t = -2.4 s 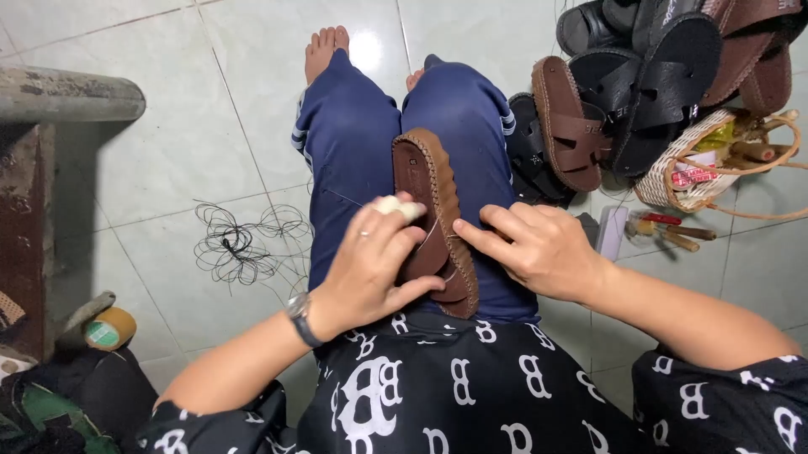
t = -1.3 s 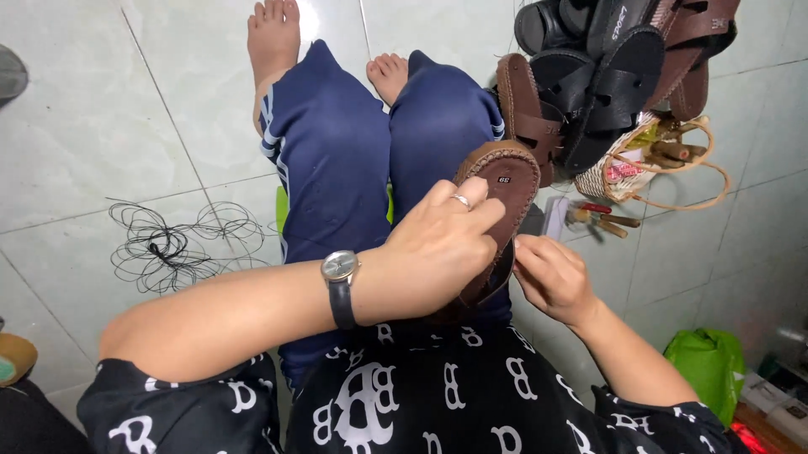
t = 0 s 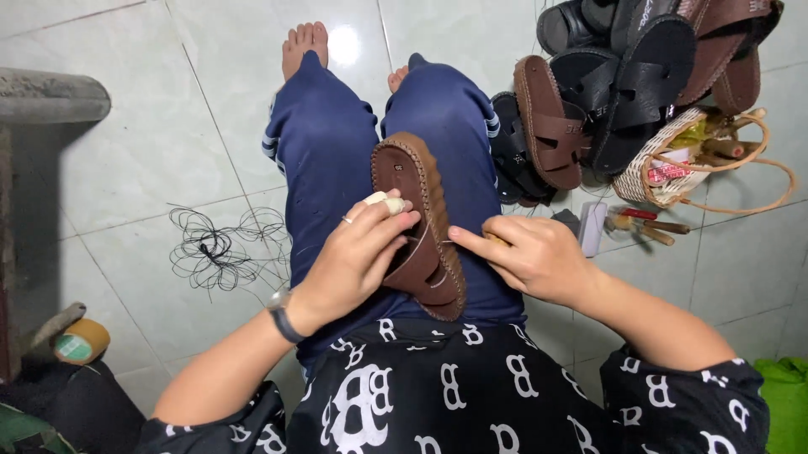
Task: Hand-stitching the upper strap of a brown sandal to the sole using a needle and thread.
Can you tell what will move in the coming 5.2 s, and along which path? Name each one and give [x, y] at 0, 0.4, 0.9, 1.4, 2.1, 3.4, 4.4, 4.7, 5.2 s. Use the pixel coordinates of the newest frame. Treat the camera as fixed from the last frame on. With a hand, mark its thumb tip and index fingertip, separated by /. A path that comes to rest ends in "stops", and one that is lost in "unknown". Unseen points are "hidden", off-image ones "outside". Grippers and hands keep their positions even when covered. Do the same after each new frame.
brown sandal: [419, 227] [421, 225] [413, 223] [466, 223] [428, 230] [422, 234] stops
stitching thread: hidden hidden hidden hidden hidden [359, 232] [343, 215] [339, 210] [411, 228]
left hand: [406, 237]/[419, 215] [452, 277]/[430, 251] [451, 269]/[436, 247] [468, 265]/[450, 237] [426, 262]/[433, 239] [258, 218]/[270, 176] [416, 276]/[390, 242] [438, 275]/[431, 242] [401, 257]/[412, 251]
right hand: [487, 247]/[455, 230] [482, 248]/[450, 228] [462, 248]/[435, 227] [502, 249]/[502, 241] [467, 261]/[458, 240] unknown

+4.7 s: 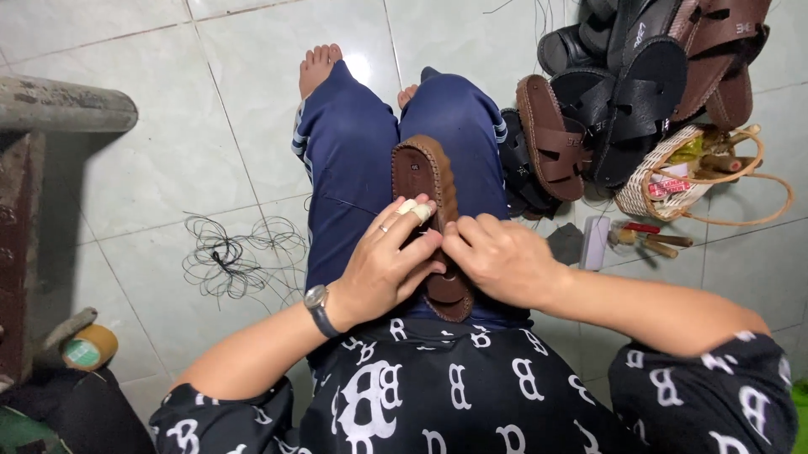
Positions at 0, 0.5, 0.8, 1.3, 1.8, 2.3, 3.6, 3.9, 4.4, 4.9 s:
wooden-handled stitching awl: hidden hidden hidden hidden [535, 258] hidden hidden [501, 229] hidden hidden
stitching thread: [353, 206] [421, 224] [458, 235] [465, 229] [473, 223] [464, 255] [391, 221] hidden hidden hidden
left hand: [446, 269]/[439, 237] [412, 250]/[422, 244] [414, 248]/[425, 226] [399, 239]/[410, 229] [339, 204]/[338, 186] [419, 255]/[398, 266] [375, 193]/[383, 226] [387, 226]/[372, 189] [462, 265]/[440, 208] [434, 279]/[426, 239]
right hand: [467, 250]/[450, 233] [455, 255]/[447, 235] [522, 250]/[481, 221] [474, 248]/[466, 238] [514, 251]/[510, 239] [478, 228]/[436, 215] [470, 232]/[442, 214] [488, 243]/[460, 224] [483, 241]/[459, 221] [479, 242]/[469, 228]

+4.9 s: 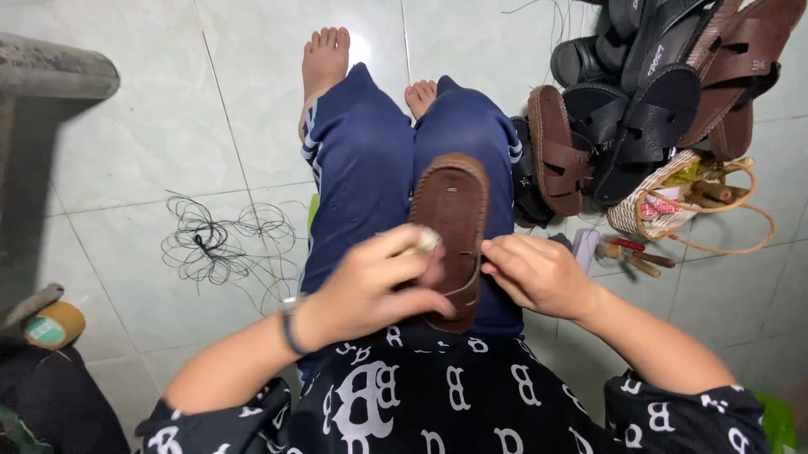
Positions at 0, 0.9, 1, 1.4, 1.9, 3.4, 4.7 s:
stitching thread: hidden [437, 287] [444, 274] [486, 249] hidden [366, 207] [447, 257]
left hand: [445, 306]/[439, 263] [448, 261]/[452, 255] [451, 270]/[445, 250] [439, 254]/[456, 232] [411, 261]/[438, 241] [290, 141]/[285, 175] [433, 291]/[419, 281]
right hand: [488, 264]/[479, 248] [481, 265]/[473, 247] [476, 267]/[470, 248] [553, 268]/[508, 239] [480, 274]/[469, 264] [476, 258]/[453, 227] [470, 268]/[462, 243]

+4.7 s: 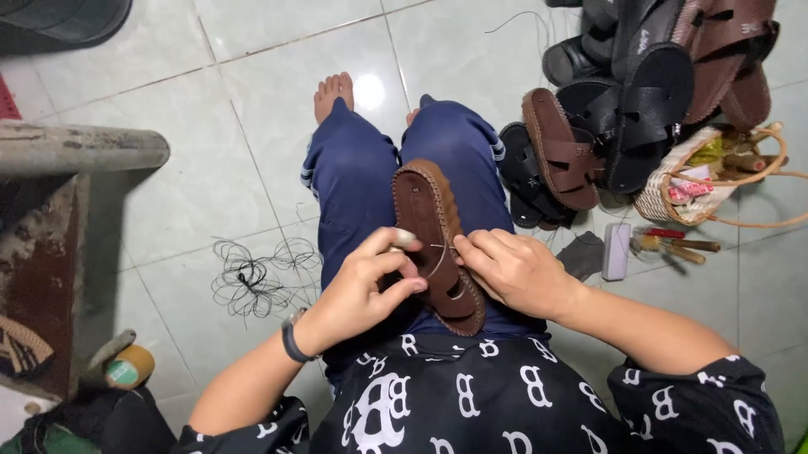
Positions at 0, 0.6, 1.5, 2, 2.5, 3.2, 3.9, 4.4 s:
wooden-handled stitching awl: hidden hidden [496, 261] [503, 253] [511, 244] [498, 237] hidden hidden
stitching thread: [437, 252] hidden hidden hidden [421, 241] [370, 213] [358, 212] [351, 211]
left hand: [426, 284]/[414, 277] [429, 268]/[429, 239] [403, 252]/[425, 225] [402, 253]/[417, 233] [396, 239]/[382, 221] [345, 214]/[335, 180] [468, 277]/[438, 221] [441, 275]/[425, 270]
right hand: [464, 262]/[454, 240] [472, 263]/[453, 238] [475, 254]/[466, 246] [470, 258]/[465, 252] [487, 252]/[485, 210] [483, 249]/[452, 231] [472, 258]/[452, 236] [491, 250]/[479, 234]

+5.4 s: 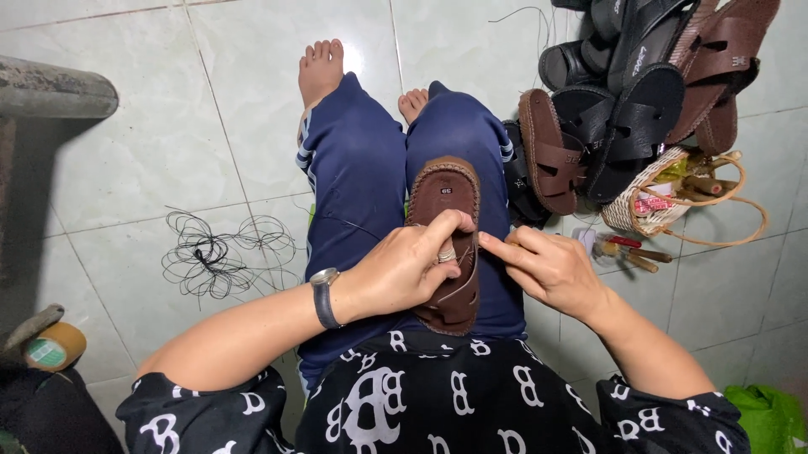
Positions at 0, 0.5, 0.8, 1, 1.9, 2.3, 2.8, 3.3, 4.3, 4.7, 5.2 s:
brown sandal: [446, 246] [447, 244] [445, 242] [445, 241] [464, 246] [458, 245] [451, 254] [449, 263] [440, 264] [438, 271] [443, 265]
wooden-handled stitching awl: hidden hidden hidden hidden [548, 269] [535, 271] [540, 284] [524, 269] [495, 276] [484, 279] hidden
stitching thread: [356, 226] [353, 222] hidden hidden hidden hidden [501, 263] hidden hidden hidden hidden
left hand: [458, 273]/[472, 229] [459, 247]/[473, 214] [458, 248]/[474, 213] [455, 250]/[463, 223] [513, 197]/[512, 167] [507, 192]/[505, 168] [503, 190]/[484, 178] [488, 212]/[480, 206] [466, 198]/[461, 188] [463, 202]/[464, 188] [465, 195]/[465, 180]
right hand: [506, 255]/[484, 236] [507, 266]/[491, 238] [479, 296]/[464, 270] [469, 297]/[455, 271] [521, 268]/[539, 231] [518, 269]/[511, 266] [530, 277]/[523, 262] [493, 260]/[496, 246] [469, 315]/[462, 307] [454, 276]/[463, 257] [495, 303]/[490, 294]

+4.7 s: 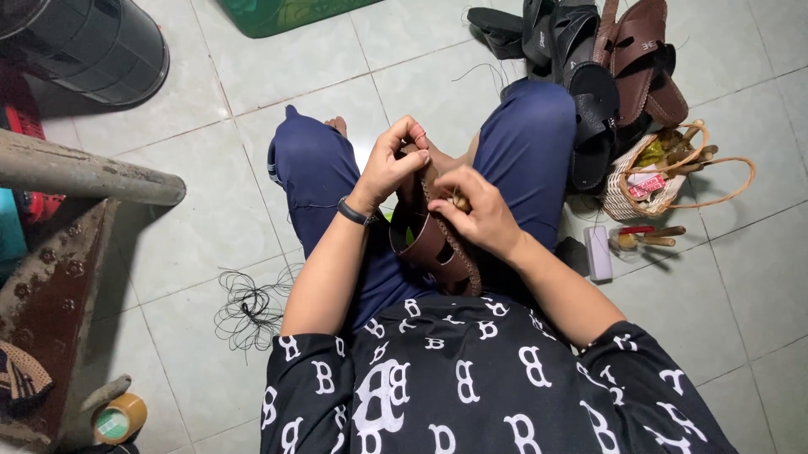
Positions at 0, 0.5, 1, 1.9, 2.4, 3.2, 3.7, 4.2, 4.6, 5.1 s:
brown sandal: [431, 227] [436, 226] [436, 226] [442, 225] [441, 225] [434, 210] [430, 207] [438, 203] [437, 200] [431, 195]
wooden-handled stitching awl: [457, 202] hidden hidden hidden hidden hidden hidden hidden [497, 194] [519, 183]
stitching thread: hidden hidden hidden hidden hidden [474, 169] [407, 191] [511, 202] [496, 200] [477, 197]
left hand: [431, 156]/[430, 147] [433, 154]/[432, 145] [434, 158]/[432, 149] [448, 154]/[446, 146] [448, 154]/[446, 145] [413, 205]/[415, 183] [394, 202]/[381, 155] [460, 222]/[429, 161] [460, 207]/[435, 155] [455, 225]/[430, 160]
right hand: [433, 206]/[435, 185] [473, 224]/[468, 218] [464, 228]/[457, 227] [479, 224]/[472, 217] [500, 234]/[489, 230] [469, 200]/[453, 178] [466, 210]/[453, 203] [488, 228]/[473, 221] [470, 206]/[465, 210] [495, 185]/[492, 188]

